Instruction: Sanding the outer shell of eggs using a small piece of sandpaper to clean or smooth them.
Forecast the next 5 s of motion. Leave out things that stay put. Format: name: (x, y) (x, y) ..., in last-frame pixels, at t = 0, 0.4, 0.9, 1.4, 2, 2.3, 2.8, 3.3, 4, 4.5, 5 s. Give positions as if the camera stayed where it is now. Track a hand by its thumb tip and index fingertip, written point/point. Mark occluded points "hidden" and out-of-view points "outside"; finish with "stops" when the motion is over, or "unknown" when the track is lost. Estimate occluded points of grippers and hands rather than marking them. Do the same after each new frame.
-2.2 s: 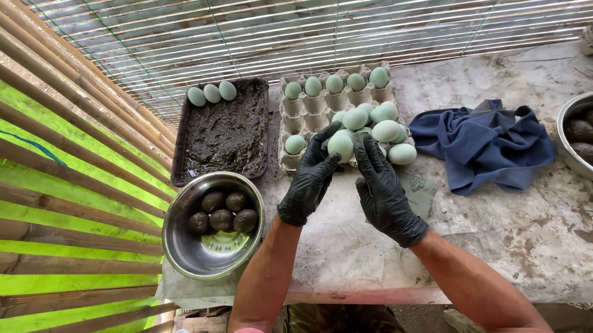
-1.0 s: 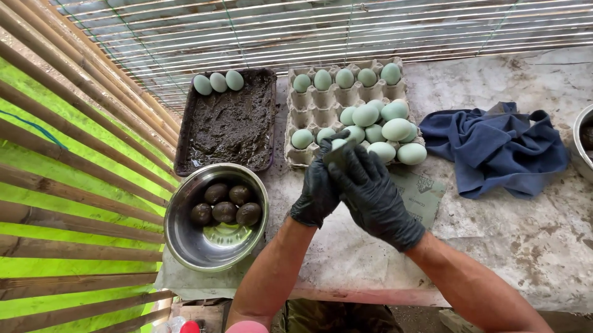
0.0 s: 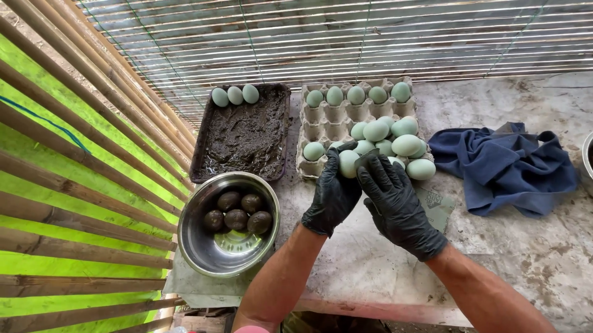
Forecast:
pale green duck egg: (350, 164) (347, 162) (355, 162) (352, 165) (346, 160) (362, 171) (360, 152) (340, 160) (339, 159) hidden hidden
small piece of sandpaper: (365, 162) (352, 176) (358, 174) (360, 174) (352, 174) (371, 154) (362, 162) (343, 169) (342, 168) (354, 161) (353, 163)
left hand: (336, 139)/(355, 137) (332, 133)/(354, 143) (345, 135)/(361, 144) (345, 140)/(360, 145) (336, 138)/(349, 140) (351, 145)/(365, 149) (356, 138)/(362, 131) (333, 144)/(344, 143) (328, 147)/(341, 144) (347, 151)/(358, 148) (357, 155)/(365, 150)
right hand: (363, 200)/(355, 170) (351, 213)/(342, 186) (356, 208)/(344, 183) (357, 206)/(351, 180) (354, 208)/(343, 185) (364, 183)/(359, 152) (362, 195)/(349, 169) (344, 194)/(328, 174) (346, 197)/(331, 174) (337, 200)/(342, 160) (338, 216)/(344, 165)

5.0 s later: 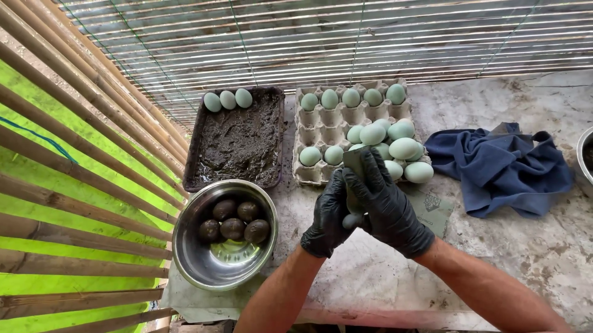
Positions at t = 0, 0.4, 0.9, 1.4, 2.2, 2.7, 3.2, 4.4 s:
pale green duck egg: hidden hidden (353, 167) (355, 172) (361, 178) (353, 171) (353, 179) hidden
small piece of sandpaper: (354, 169) (361, 170) (358, 183) (352, 186) (369, 152) (353, 179) (360, 163) (351, 174)
left hand: (358, 162)/(366, 156) (359, 172)/(372, 160) (341, 164)/(348, 156) (355, 164)/(356, 153) (354, 161)/(365, 156) (348, 163)/(354, 151) (357, 159)/(359, 144) (343, 165)/(351, 156)
right hand: (340, 225)/(345, 172) (337, 219)/(344, 167) (349, 214)/(339, 186) (352, 222)/(345, 199) (367, 188)/(360, 158) (359, 220)/(347, 193) (358, 198)/(351, 173) (354, 212)/(344, 187)

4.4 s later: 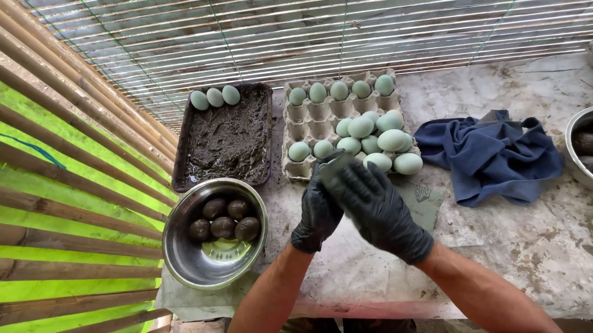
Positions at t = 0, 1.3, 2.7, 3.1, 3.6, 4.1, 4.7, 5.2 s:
pale green duck egg: hidden (330, 168) hidden (338, 177) (322, 176) (329, 184) (333, 187) (330, 176)
small piece of sandpaper: (336, 169) (327, 185) (338, 165) (347, 151) (315, 191) (340, 158) (344, 165) (353, 163)
left hand: (327, 160)/(336, 152) (316, 156)/(334, 152) (330, 160)/(342, 153) (321, 151)/(336, 150) (284, 154)/(327, 159) (294, 163)/(329, 164) (290, 171)/(325, 170) (309, 159)/(339, 163)
right hand: (341, 208)/(329, 183) (334, 219)/(317, 200) (346, 201)/(330, 178) (352, 189)/(341, 160) (325, 228)/(306, 207) (348, 195)/(334, 170) (353, 201)/(340, 176) (357, 196)/(347, 168)

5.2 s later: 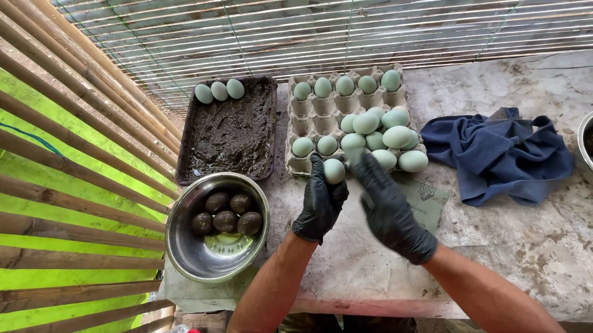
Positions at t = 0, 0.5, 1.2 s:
small piece of sandpaper: (357, 158) (338, 168) (344, 161)
left hand: (313, 153)/(342, 157) (333, 147)/(346, 148) (330, 147)/(350, 151)
right hand: (360, 192)/(351, 162) (341, 203)/(323, 181) (352, 186)/(337, 166)

